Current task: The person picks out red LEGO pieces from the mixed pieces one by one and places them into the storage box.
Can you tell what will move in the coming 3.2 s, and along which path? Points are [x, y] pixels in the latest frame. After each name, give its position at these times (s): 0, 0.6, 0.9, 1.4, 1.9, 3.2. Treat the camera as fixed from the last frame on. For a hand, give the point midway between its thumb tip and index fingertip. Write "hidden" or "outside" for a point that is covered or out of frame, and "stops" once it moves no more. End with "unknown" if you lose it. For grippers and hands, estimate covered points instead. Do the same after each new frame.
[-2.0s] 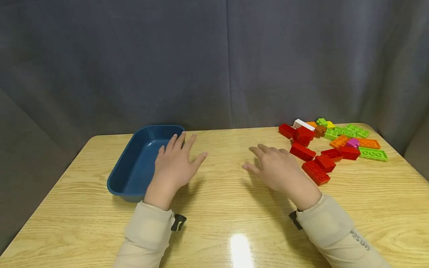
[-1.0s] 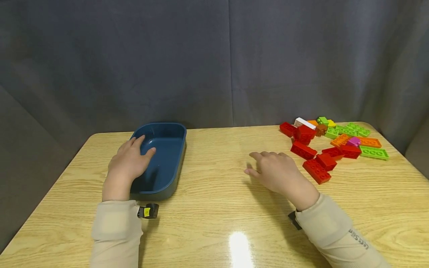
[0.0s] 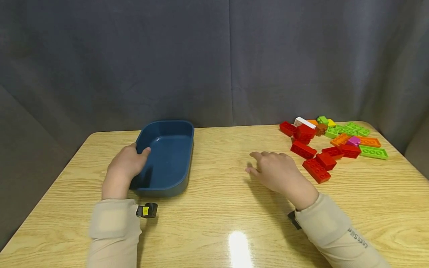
blue storage box: [162, 158] [180, 157] [189, 157] [200, 157] [204, 158] [241, 156]
left hand: [147, 145] [161, 141] [166, 141] [174, 143] [181, 145] [213, 149]
right hand: [247, 161] [248, 160] [249, 160] [251, 158] [258, 154] [292, 134]

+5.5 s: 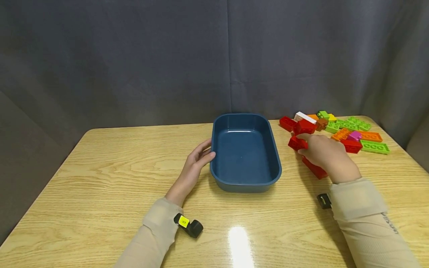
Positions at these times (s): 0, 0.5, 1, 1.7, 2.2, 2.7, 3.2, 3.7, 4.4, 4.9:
long red LEGO brick: [299, 144] [297, 145] [295, 144] [293, 134] [285, 131] [268, 140] [258, 149] [252, 155] [249, 160] [248, 162]
right hand: [292, 145] [293, 146] [294, 143] [294, 132] [286, 127] [267, 139] [258, 146] [252, 152] [249, 156] [246, 158]

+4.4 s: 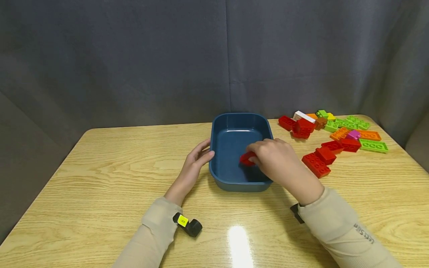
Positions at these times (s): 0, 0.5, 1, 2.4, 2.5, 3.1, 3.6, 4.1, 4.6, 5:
long red LEGO brick: [316, 165] [316, 165] [316, 165] [316, 165] [316, 165] [316, 165] [316, 165] [304, 158] stops
right hand: [248, 155] [245, 158] [246, 158] [269, 134] [275, 132] [293, 147] [301, 156] [302, 159] stops

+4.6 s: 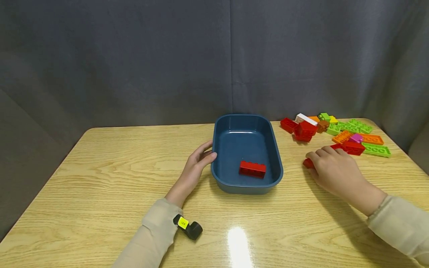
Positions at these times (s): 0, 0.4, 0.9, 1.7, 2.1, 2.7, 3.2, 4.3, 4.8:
long red LEGO brick: [309, 163] [307, 165] [305, 163] [294, 159] [286, 154] [270, 150] [255, 155] [239, 160] [236, 173]
right hand: [304, 162] [302, 162] [300, 162] [290, 157] [282, 154] [266, 154] [251, 158] [235, 161] [233, 172]

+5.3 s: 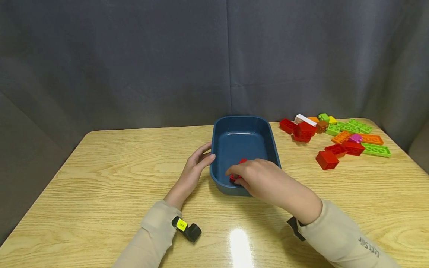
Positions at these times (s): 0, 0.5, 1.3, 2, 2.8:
right hand: [232, 178] [235, 171] [267, 144] [283, 144] unknown

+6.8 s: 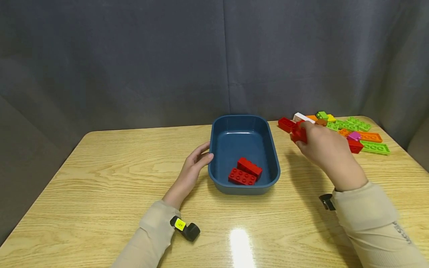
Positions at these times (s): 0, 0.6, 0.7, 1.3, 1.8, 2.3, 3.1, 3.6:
small square red LEGO brick: [299, 135] [278, 132] [272, 134] [263, 142] [262, 145] [263, 147] [255, 155] [255, 155]
right hand: [296, 139] [272, 132] [266, 135] [257, 143] [256, 145] [258, 147] [259, 147] [262, 144]

